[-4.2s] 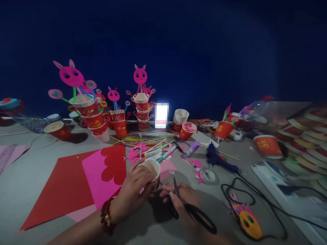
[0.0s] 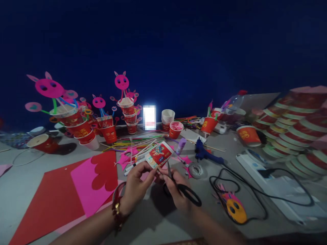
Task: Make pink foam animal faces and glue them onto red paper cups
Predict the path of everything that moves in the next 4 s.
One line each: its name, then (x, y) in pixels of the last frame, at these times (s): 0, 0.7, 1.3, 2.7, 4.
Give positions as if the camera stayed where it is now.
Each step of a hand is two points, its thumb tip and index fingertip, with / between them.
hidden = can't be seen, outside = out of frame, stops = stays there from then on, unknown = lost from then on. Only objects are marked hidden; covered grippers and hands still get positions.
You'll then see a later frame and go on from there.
red patterned paper cup: (158, 156) (152, 163) (148, 163) (146, 164) (139, 168)
black-handled scissors: (172, 180) (170, 187) (171, 181) (172, 177) (173, 178)
left hand: (156, 169)/(155, 174) (153, 165)/(153, 149) (152, 168)/(143, 147) (148, 167)/(151, 158) (150, 176)/(142, 158)
right hand: (165, 176)/(158, 173) (159, 183)/(154, 184) (164, 175)/(163, 179) (167, 174)/(161, 180) (169, 171)/(164, 177)

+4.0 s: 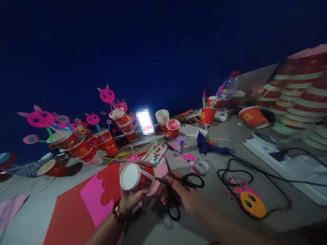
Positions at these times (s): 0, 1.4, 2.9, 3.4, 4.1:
red patterned paper cup: (138, 178) (138, 175) (138, 169) (140, 174) (142, 174)
black-handled scissors: (172, 182) (173, 181) (177, 188) (175, 181) (176, 187)
left hand: (149, 184)/(140, 166) (147, 181)/(142, 166) (140, 174)/(146, 161) (144, 181)/(143, 166) (145, 179)/(149, 167)
right hand: (166, 176)/(163, 183) (167, 176)/(165, 186) (167, 185)/(167, 197) (167, 176)/(167, 186) (167, 182)/(164, 196)

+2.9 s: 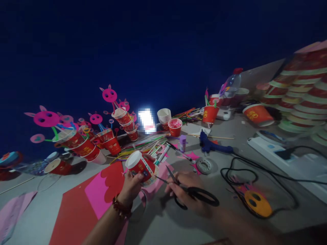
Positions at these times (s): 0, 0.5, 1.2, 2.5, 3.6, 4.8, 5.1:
red patterned paper cup: (141, 167) (142, 172) (145, 172) (152, 173) (149, 175) (155, 177) (155, 177)
black-handled scissors: (179, 186) (177, 179) (179, 185) (179, 191) (178, 184) (179, 177) (179, 179)
left hand: (143, 172)/(148, 159) (147, 179)/(145, 164) (148, 177)/(152, 166) (151, 168)/(150, 153) (141, 165)/(149, 160) (156, 173)/(151, 161) (156, 174)/(150, 159)
right hand: (169, 183)/(170, 195) (170, 174)/(169, 184) (170, 180)/(167, 193) (171, 188)/(169, 199) (171, 179)/(165, 182) (172, 172)/(174, 184) (173, 175)/(176, 187)

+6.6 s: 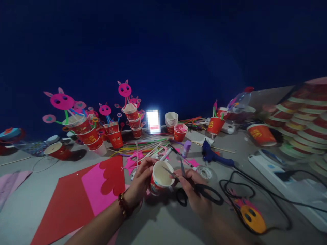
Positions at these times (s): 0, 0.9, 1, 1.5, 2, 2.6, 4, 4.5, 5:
red patterned paper cup: (162, 177) (160, 171) (161, 171) (158, 170) (157, 170) (156, 169) (159, 169) (153, 164) (152, 163)
black-handled scissors: (185, 180) (186, 184) (186, 184) (185, 188) (183, 188) (182, 191) (183, 186) (182, 180) (181, 178)
left hand: (154, 167)/(156, 164) (158, 173)/(155, 156) (160, 174)/(156, 156) (159, 174)/(154, 156) (160, 174)/(153, 156) (161, 173)/(154, 157) (158, 175)/(163, 175) (155, 174)/(163, 174) (155, 174)/(163, 173)
right hand: (180, 175)/(176, 182) (179, 178)/(173, 176) (179, 179)/(172, 177) (176, 182)/(169, 183) (175, 183)/(170, 187) (176, 184)/(175, 190) (176, 181)/(167, 179) (176, 171)/(171, 174) (176, 171)/(170, 171)

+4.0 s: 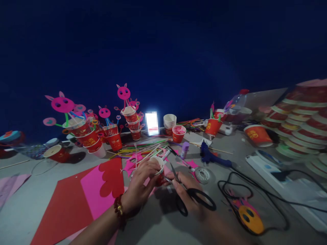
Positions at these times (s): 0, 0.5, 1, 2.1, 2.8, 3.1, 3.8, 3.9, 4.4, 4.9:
red patterned paper cup: (157, 170) (151, 165) (150, 164) (153, 164) (154, 167) (157, 163) (167, 165) (168, 166) (168, 165) (159, 172)
black-handled scissors: (180, 186) (179, 181) (178, 179) hidden (184, 184) (181, 190) (178, 191) (178, 192) (180, 190) (177, 201)
left hand: (156, 176)/(161, 176) (153, 176)/(161, 175) (153, 175)/(161, 174) (157, 176)/(163, 176) (157, 178)/(161, 179) (159, 177)/(162, 180) (160, 177)/(162, 184) (159, 175)/(160, 182) (151, 171)/(152, 176) (156, 176)/(163, 163)
right hand: (174, 181)/(165, 179) (173, 172)/(169, 175) (173, 172)/(168, 172) unknown

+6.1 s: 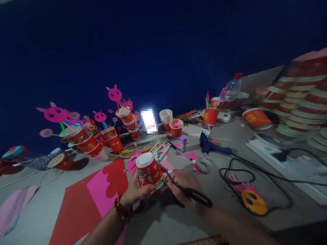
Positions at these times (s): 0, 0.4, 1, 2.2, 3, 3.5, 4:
red patterned paper cup: (149, 171) (147, 175) (146, 178) (146, 181) (148, 180) (149, 179) (149, 178)
black-handled scissors: (178, 186) (177, 186) (176, 186) (178, 188) (176, 175) (179, 176) (178, 175)
left hand: (155, 187)/(157, 167) (158, 185)/(156, 169) (125, 172)/(153, 162) (141, 186)/(154, 167) (140, 188)/(152, 168) (140, 186)/(152, 167) (140, 211)/(150, 163)

